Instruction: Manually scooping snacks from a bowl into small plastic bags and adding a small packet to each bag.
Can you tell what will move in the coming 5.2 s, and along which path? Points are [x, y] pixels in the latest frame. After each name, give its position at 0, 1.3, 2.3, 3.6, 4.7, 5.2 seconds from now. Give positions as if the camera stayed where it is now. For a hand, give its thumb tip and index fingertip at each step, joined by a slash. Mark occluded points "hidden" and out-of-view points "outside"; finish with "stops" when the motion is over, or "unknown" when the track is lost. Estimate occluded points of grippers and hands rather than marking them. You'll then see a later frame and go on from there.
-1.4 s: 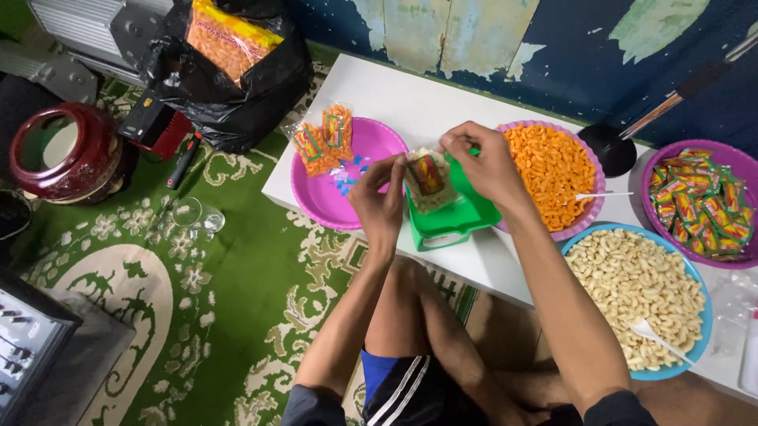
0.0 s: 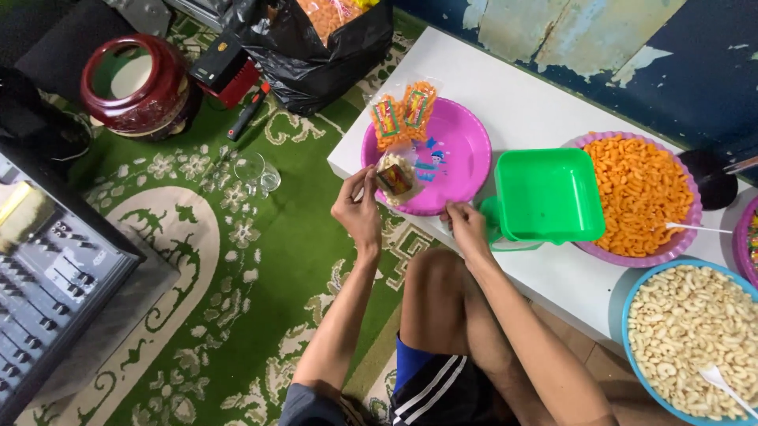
clear packet of pale snacks: [396, 178] [404, 166] [450, 190] [460, 183] [439, 146] [432, 132]
pink basin with blue print: [428, 156] [437, 155] [440, 152] [433, 172] stops
clear packet of orange snacks: [417, 109] [417, 109] [417, 109] [417, 109] [417, 109] [412, 124]
left hand: [373, 173]/[371, 168] [375, 172]/[375, 169] [405, 177]/[403, 170] [396, 217]/[404, 228] [418, 158]/[413, 140] [403, 136]/[402, 135]
right hand: [449, 202]/[443, 212] [444, 214]/[449, 207] [460, 194]/[455, 186] [473, 194]/[471, 180] [456, 138]/[450, 138] [449, 158]/[461, 151]

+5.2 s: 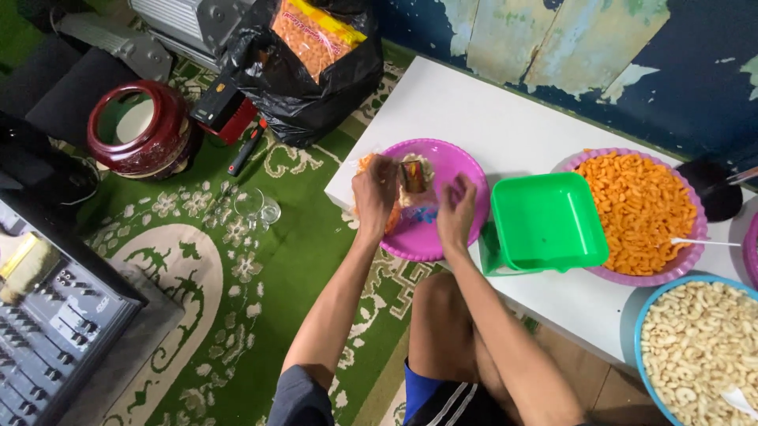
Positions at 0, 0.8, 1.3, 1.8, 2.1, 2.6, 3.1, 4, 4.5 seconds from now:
clear packet of pale snacks: [413, 176] [411, 159] [398, 158] [399, 157] [399, 157] [456, 155] stops
clear packet of orange snacks: [402, 159] [390, 185] [387, 185] [388, 180] [387, 180] [384, 177] [425, 150] stops
left hand: [396, 166]/[395, 165] [392, 163]/[397, 156] [378, 157]/[384, 154] [383, 160]/[384, 158] [382, 158]/[378, 150] [380, 157]/[373, 146] [373, 220]/[359, 213] [381, 229]/[364, 218] [393, 232]/[369, 220]
right hand: [443, 184]/[455, 176] [422, 176]/[424, 177] [412, 174]/[417, 175] [407, 167]/[415, 176] [408, 170]/[416, 178] [414, 184]/[422, 185] [436, 225]/[430, 211] [446, 250]/[435, 249] [456, 247]/[444, 242]

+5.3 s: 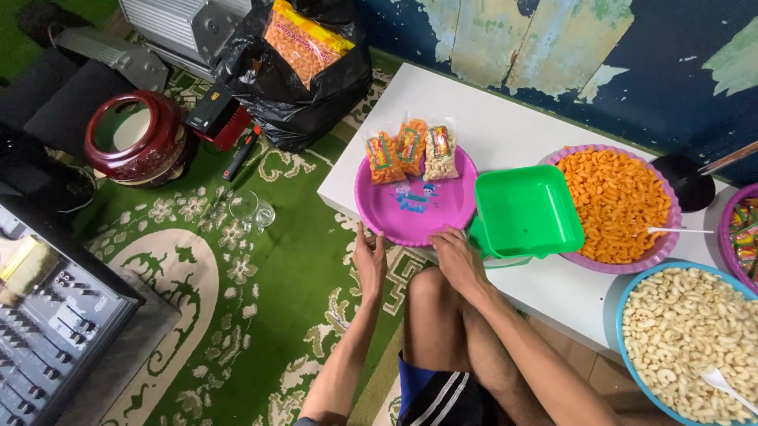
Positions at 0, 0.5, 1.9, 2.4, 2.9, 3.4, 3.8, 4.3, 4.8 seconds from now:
green kitchen scale with tray: [526, 214] [526, 214] [526, 214] [526, 214] [526, 214] [526, 214] [510, 228] [531, 251] [536, 249]
left hand: [382, 234]/[362, 224] [379, 232]/[361, 226] [611, 365]/[622, 374] [686, 377]/[678, 372] [683, 361]/[674, 352] [512, 311]/[500, 286] [486, 274]/[486, 249] [496, 297]/[497, 268] [496, 292]/[496, 266]
right hand: [437, 246]/[428, 241] [442, 244]/[431, 230] [685, 386]/[663, 377] outside outside [633, 333]/[627, 316] [525, 280]/[527, 261] [537, 306]/[540, 279] [537, 307]/[544, 278]

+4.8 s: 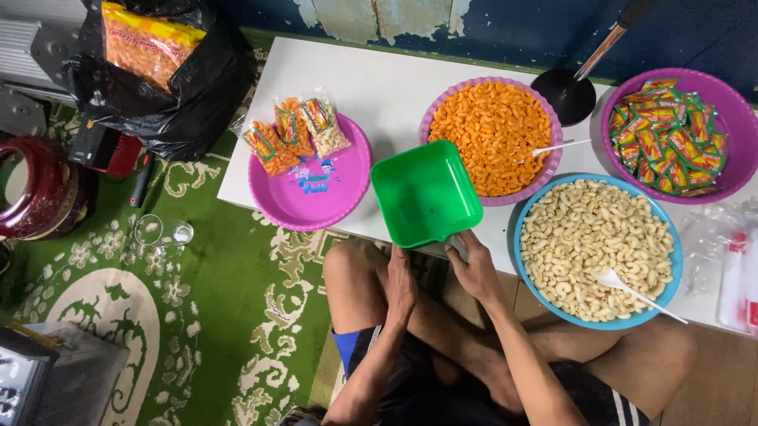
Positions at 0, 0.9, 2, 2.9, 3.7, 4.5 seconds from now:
left hand: [398, 248]/[400, 222] [493, 272]/[498, 270] [285, 228]/[259, 224] [300, 251]/[281, 243] [504, 275]/[507, 276] [687, 213]/[684, 216]
right hand: [448, 249]/[449, 220] [599, 290]/[599, 271] [332, 227]/[353, 199] [339, 248]/[363, 215] [574, 293]/[568, 277] [708, 254]/[716, 254]

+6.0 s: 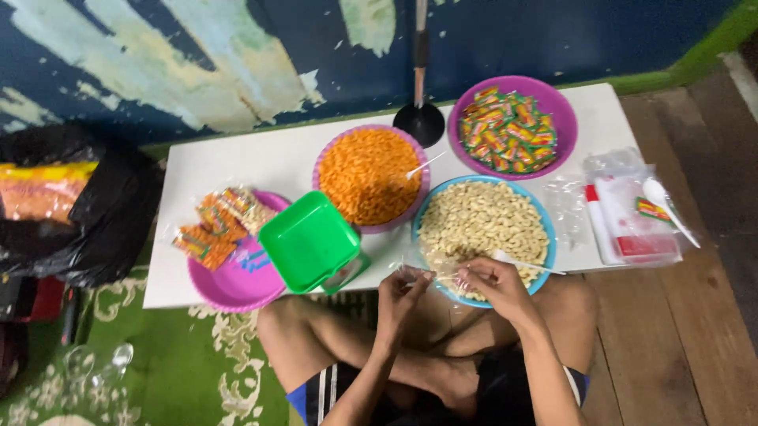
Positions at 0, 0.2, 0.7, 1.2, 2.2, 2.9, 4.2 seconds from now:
small empty clear plastic bag: [438, 275] [424, 289] [433, 307] [432, 294] [416, 315] [416, 309] [418, 296]
left hand: [429, 274]/[429, 282] [414, 295]/[422, 307] [435, 319]/[429, 309] [422, 302]/[426, 312] [427, 313]/[411, 313] [410, 327]/[413, 333] [402, 320]/[397, 323]
right hand: [466, 275]/[461, 268] [454, 275]/[453, 277] [430, 287]/[451, 297] [433, 303]/[441, 297] [434, 308]/[431, 305] [430, 315]/[428, 312] [443, 306]/[440, 313]

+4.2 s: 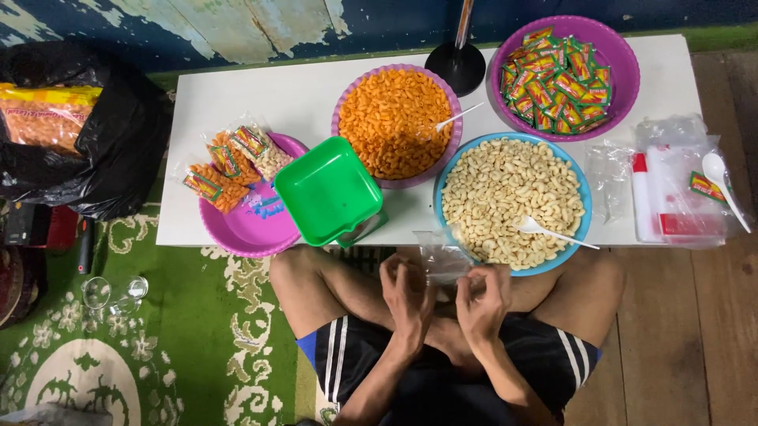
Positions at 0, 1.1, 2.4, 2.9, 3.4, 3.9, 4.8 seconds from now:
small empty clear plastic bag: [443, 259] [437, 275] [450, 271] [442, 270] [441, 284] [439, 281] [447, 273]
left hand: [423, 282]/[418, 286] [423, 270]/[425, 277] [437, 290]/[435, 288] [421, 277]/[421, 269] [421, 277]/[426, 281] [423, 291]/[414, 293] [445, 296]/[429, 277]
right hand: [469, 271]/[465, 278] [460, 272]/[461, 282] [470, 281]/[474, 281] [458, 278]/[456, 279] [463, 283]/[471, 276] [455, 296]/[464, 293] [470, 277]/[471, 275]

